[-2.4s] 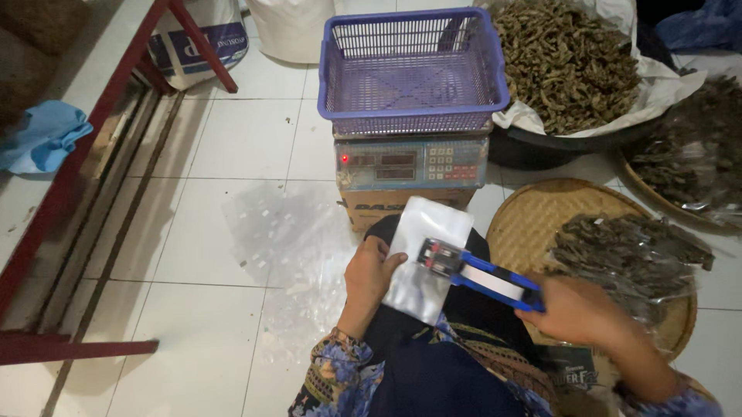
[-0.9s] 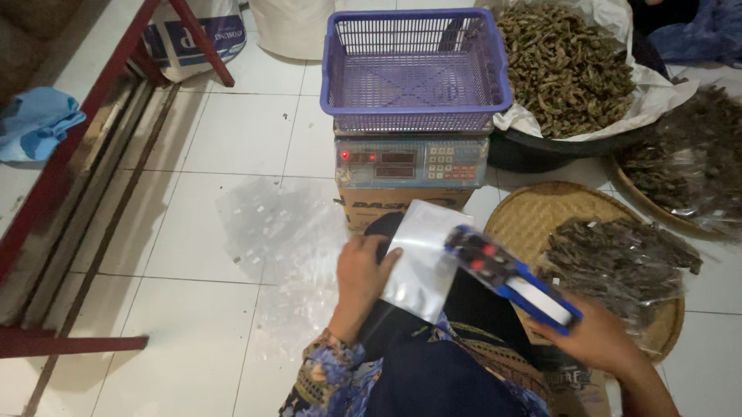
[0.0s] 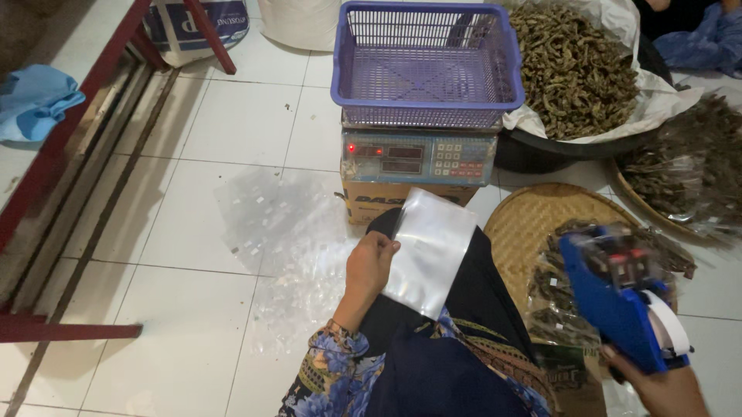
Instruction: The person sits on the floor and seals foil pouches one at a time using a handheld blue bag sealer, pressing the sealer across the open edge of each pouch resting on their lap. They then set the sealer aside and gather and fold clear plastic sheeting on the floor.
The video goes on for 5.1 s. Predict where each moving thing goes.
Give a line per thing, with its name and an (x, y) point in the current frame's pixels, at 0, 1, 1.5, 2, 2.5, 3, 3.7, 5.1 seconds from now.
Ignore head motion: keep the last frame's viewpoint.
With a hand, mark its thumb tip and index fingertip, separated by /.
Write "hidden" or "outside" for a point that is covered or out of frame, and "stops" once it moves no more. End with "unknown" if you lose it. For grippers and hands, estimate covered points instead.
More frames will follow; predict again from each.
blue handheld label gun: (624, 299) (472, 271) (585, 289) (561, 288) (473, 276) (596, 299) (510, 268) (590, 288)
clear plastic pouch: hidden hidden hidden (427, 253) (430, 253) (422, 247) (396, 247) hidden
left hand: (397, 244)/(387, 247) (405, 259)/(391, 236) (396, 254)/(385, 252) (322, 251)/(298, 239) (405, 256)/(389, 240) (387, 253)/(381, 256) (360, 258)/(365, 255) (362, 262)/(358, 257)
right hand: (606, 349)/(628, 315) (507, 312)/(514, 280) (601, 347)/(614, 333) (556, 340)/(561, 317) (511, 315)/(518, 284) (587, 352)/(601, 322) (521, 318)/(528, 304) (582, 337)/(596, 311)

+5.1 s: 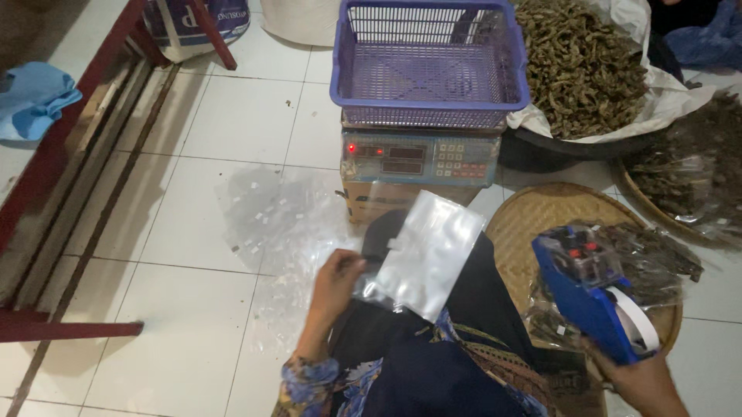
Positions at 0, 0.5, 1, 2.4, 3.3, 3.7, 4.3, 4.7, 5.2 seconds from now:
blue handheld label gun: (594, 292) (506, 276) (498, 283) (480, 275) (536, 289) (462, 271) (592, 300) (559, 291) (473, 273)
left hand: (362, 264)/(358, 258) (380, 263)/(364, 245) (397, 258)/(381, 254) (400, 264)/(382, 252) (329, 263)/(305, 245) (398, 260)/(386, 246) (378, 252)/(377, 252) (317, 252)/(301, 239) (400, 259)/(383, 254)
right hand: (584, 342)/(600, 315) (520, 326)/(531, 309) (543, 329)/(549, 308) (515, 317)/(525, 286) (538, 340)/(543, 319) (492, 311)/(503, 272) (583, 353)/(601, 322) (555, 346)/(560, 328) (505, 316)/(517, 283)

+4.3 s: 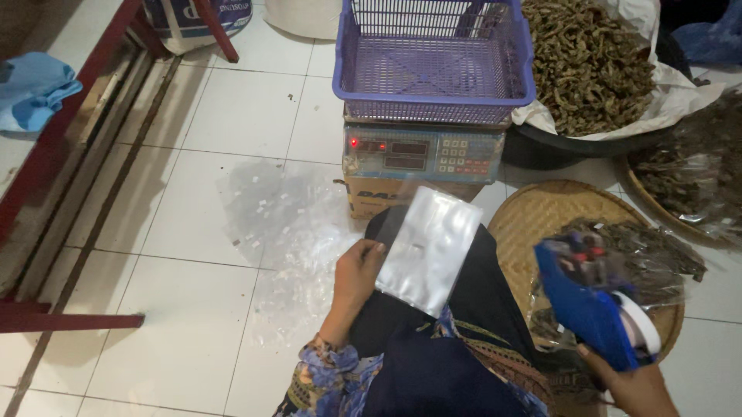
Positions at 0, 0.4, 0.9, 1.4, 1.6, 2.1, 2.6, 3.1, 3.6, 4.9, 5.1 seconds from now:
blue handheld label gun: (594, 299) (561, 289) (474, 270) (594, 294) (596, 301) (487, 270) (519, 277) (612, 304) (549, 274) (573, 314) (559, 317)
clear plastic pouch: hidden hidden hidden hidden hidden hidden hidden hidden (428, 251) (437, 254) (441, 262)
left hand: (379, 248)/(378, 248) (317, 247)/(301, 234) (401, 255)/(384, 250) (395, 249)/(387, 251) (390, 245)/(388, 244) (309, 248)/(293, 234) (402, 255)/(386, 248) (379, 247)/(378, 244) (365, 260)/(346, 249) (417, 254)/(396, 239) (419, 257)/(403, 247)
right hand: (583, 352)/(602, 320) (555, 344)/(561, 326) (506, 314)/(519, 281) (584, 348)/(597, 327) (576, 342)/(590, 326) (510, 318)/(524, 295) (556, 324)/(566, 294) (589, 349)/(606, 328) (547, 325)/(550, 309) (595, 374)/(609, 365) (576, 373)/(589, 358)

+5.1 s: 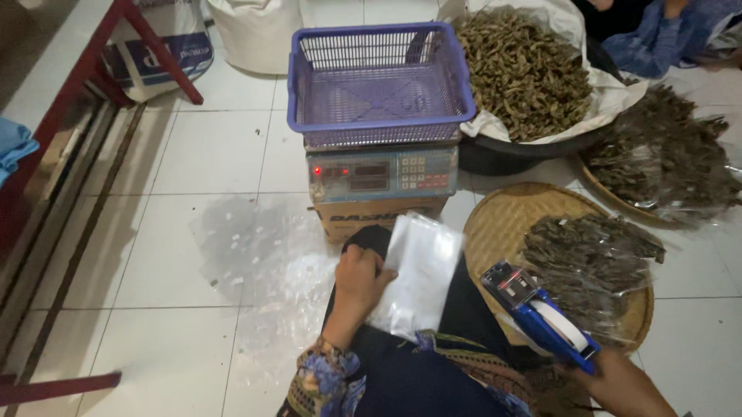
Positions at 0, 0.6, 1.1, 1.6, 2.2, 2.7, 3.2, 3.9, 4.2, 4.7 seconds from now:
blue handheld label gun: (538, 315) (545, 311) (553, 301) (591, 290) (575, 301) (561, 306) (491, 295) (608, 308) (598, 300) (527, 311)
stack of clear plastic pouches: (416, 276) (440, 281) (440, 284) (440, 284) (442, 282) (442, 282) (442, 285) (437, 279) stops
clear plastic pouch: (416, 276) (440, 281) (440, 268) (282, 266) hidden hidden hidden hidden hidden hidden
clear plastic pouch: hidden hidden hidden (439, 283) (439, 283) (443, 283) (442, 286) (402, 265) (309, 284) hidden
left hand: (395, 273)/(378, 266) (411, 263)/(403, 260) (405, 266)/(402, 261) (255, 284)/(252, 283) (415, 281)/(401, 262) (421, 280)/(406, 268) (418, 276)/(406, 271) (367, 267)/(370, 269) (289, 276)/(274, 269) (427, 285)/(408, 263)
right hand: (561, 368)/(572, 351) (552, 363)/(565, 344) (555, 351)/(572, 333) (565, 339)/(567, 329) (541, 347)/(542, 333) (541, 352)/(544, 338) (521, 341)/(527, 320) (582, 356)/(592, 338) (572, 347)/(577, 336) (532, 354)/(539, 338)

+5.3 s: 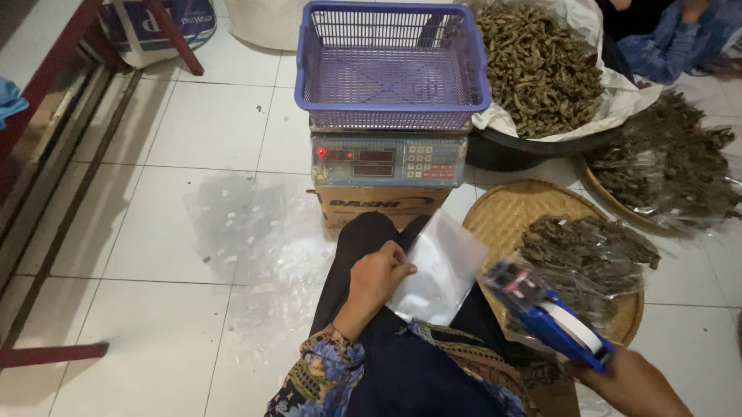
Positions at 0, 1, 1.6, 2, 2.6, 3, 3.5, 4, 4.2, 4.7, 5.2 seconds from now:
blue handheld label gun: (547, 314) (605, 299) (484, 305) (551, 314) (576, 303) (565, 299) (498, 315) (565, 325) (580, 321) (531, 312) (511, 312)
clear plastic pouch: (437, 270) (298, 241) hidden hidden hidden hidden hidden hidden hidden hidden hidden
clear plastic pouch: hidden (435, 269) (442, 270) (443, 271) (442, 265) (304, 257) hidden hidden hidden hidden hidden
left hand: (416, 269)/(400, 258) (287, 244)/(254, 230) (416, 266)/(404, 259) (412, 259)/(401, 257) (413, 260)/(405, 258) (287, 252)/(267, 239) (427, 278)/(416, 253) (412, 265)/(408, 265) (393, 259)/(392, 256) (381, 269)/(367, 247) (422, 273)/(404, 269)
right hand: (570, 368)/(579, 351) (562, 340)/(563, 329) (516, 345)/(521, 312) (579, 367)/(587, 346) (566, 356)/(581, 325) (541, 352)/(544, 339) (520, 358)/(527, 335) (592, 382)/(605, 368) (568, 372)/(579, 364) (536, 364)/(541, 341) (545, 368)/(556, 348)

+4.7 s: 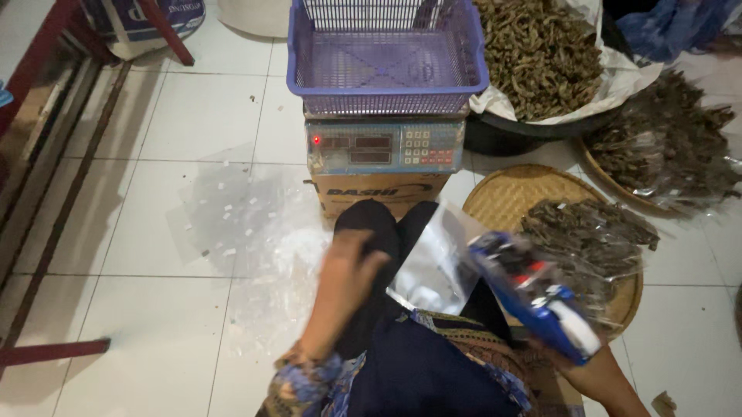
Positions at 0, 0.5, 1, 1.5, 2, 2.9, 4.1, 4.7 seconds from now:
blue handheld label gun: (532, 295) (511, 296) (578, 299) (580, 288) (567, 283) (511, 282) (486, 271) (572, 301)
left hand: (381, 257)/(366, 235) (422, 260)/(404, 256) (403, 243)/(402, 238) (268, 253)/(245, 239) (429, 251)/(411, 227) (411, 243)/(402, 245) (426, 255)/(410, 238) (411, 247)/(408, 245)
right hand: (538, 347)/(542, 324) (546, 351)/(557, 330) (567, 351)/(585, 321) (555, 337)/(566, 319) (544, 334)/(545, 325) (544, 328)/(555, 315) (520, 312)/(527, 283) (570, 354)/(581, 327)

